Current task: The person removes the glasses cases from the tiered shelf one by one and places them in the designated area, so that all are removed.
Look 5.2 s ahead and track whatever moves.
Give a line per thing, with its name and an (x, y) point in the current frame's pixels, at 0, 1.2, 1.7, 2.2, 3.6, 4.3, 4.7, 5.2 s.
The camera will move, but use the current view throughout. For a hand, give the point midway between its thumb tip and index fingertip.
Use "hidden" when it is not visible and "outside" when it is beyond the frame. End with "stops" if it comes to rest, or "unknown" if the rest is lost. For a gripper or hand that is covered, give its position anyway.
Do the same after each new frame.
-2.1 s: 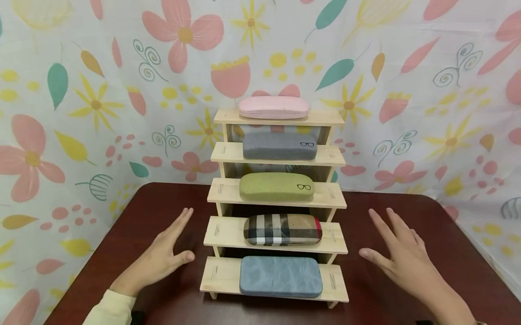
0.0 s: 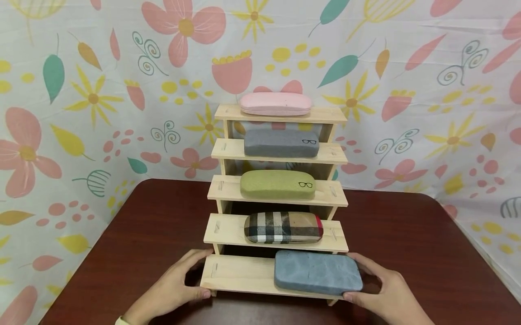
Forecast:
light blue mottled glasses case: (318, 273) (364, 279) (397, 286) (403, 293) stops
plaid glasses case: (283, 227) (283, 227) (283, 227) (283, 227) (283, 227) (283, 227) (286, 227) (308, 226)
right hand: (352, 272) (402, 275) (438, 281) (441, 291) (412, 251) (320, 227) (317, 228) (340, 228)

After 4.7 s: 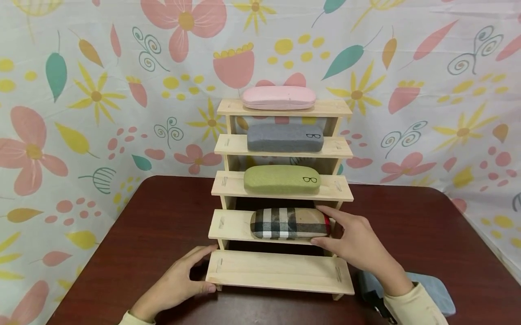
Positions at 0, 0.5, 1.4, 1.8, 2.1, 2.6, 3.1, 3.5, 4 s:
plaid glasses case: (291, 223) (313, 222) (366, 225) (385, 231) (399, 234) (408, 259) (404, 259) (393, 261) (393, 261)
right hand: (322, 223) (345, 223) (399, 226) (419, 229) (436, 232) (439, 251) (432, 255) (433, 245) (392, 204)

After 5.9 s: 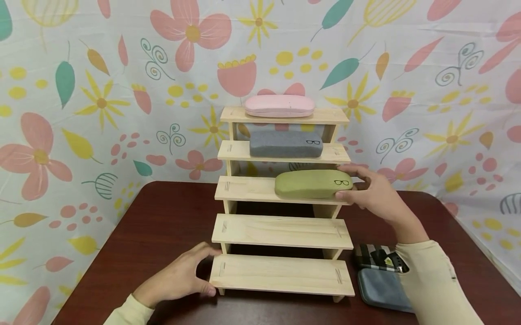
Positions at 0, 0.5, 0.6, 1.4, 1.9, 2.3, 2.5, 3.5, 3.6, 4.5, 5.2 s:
olive green glasses case: (313, 184) (324, 183) (326, 182) (354, 185) (378, 189) (391, 201) (390, 213) (385, 235) (385, 235) (381, 238) (384, 240)
right hand: (346, 181) (355, 181) (357, 182) (386, 185) (410, 193) (423, 205) (420, 214) (407, 231) (406, 231) (401, 231) (377, 163)

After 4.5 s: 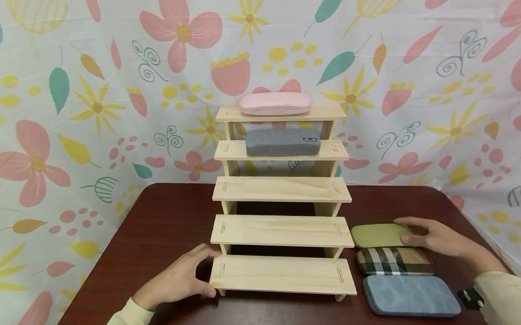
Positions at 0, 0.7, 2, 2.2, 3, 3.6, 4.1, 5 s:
gray glasses case: (283, 143) (283, 143) (300, 142) (311, 141) (338, 140) (365, 142) (384, 147) (376, 203)
right hand: (405, 228) (376, 159) (336, 140) (346, 139) (376, 138) (403, 142) (422, 148) (406, 200)

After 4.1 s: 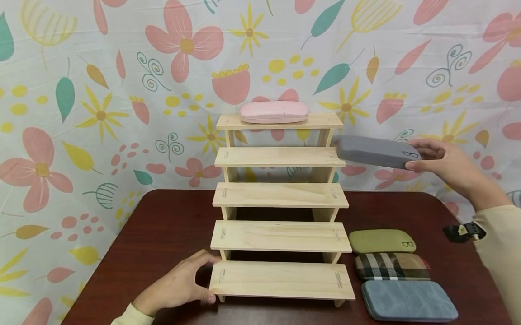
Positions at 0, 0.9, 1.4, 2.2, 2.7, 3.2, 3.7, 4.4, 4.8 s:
gray glasses case: (379, 153) (372, 207) (373, 220) stops
right hand: (415, 154) (402, 205) (402, 217) (389, 216) (391, 202) (381, 135) (337, 108) (302, 110) (304, 110)

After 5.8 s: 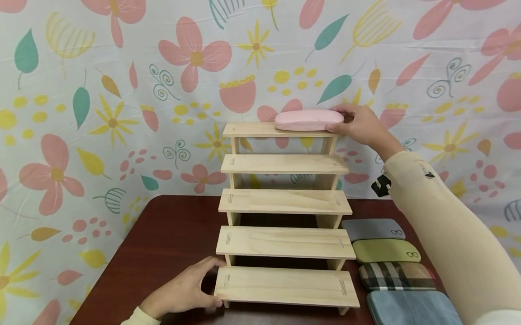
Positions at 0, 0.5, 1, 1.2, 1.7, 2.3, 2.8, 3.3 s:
pink glasses case: (309, 120) (322, 120) (339, 120) (347, 120) (366, 120) (384, 146) (372, 182) (367, 206)
right hand: (336, 118) (350, 118) (366, 119) (374, 119) (395, 118) (413, 143) (398, 178) (389, 202)

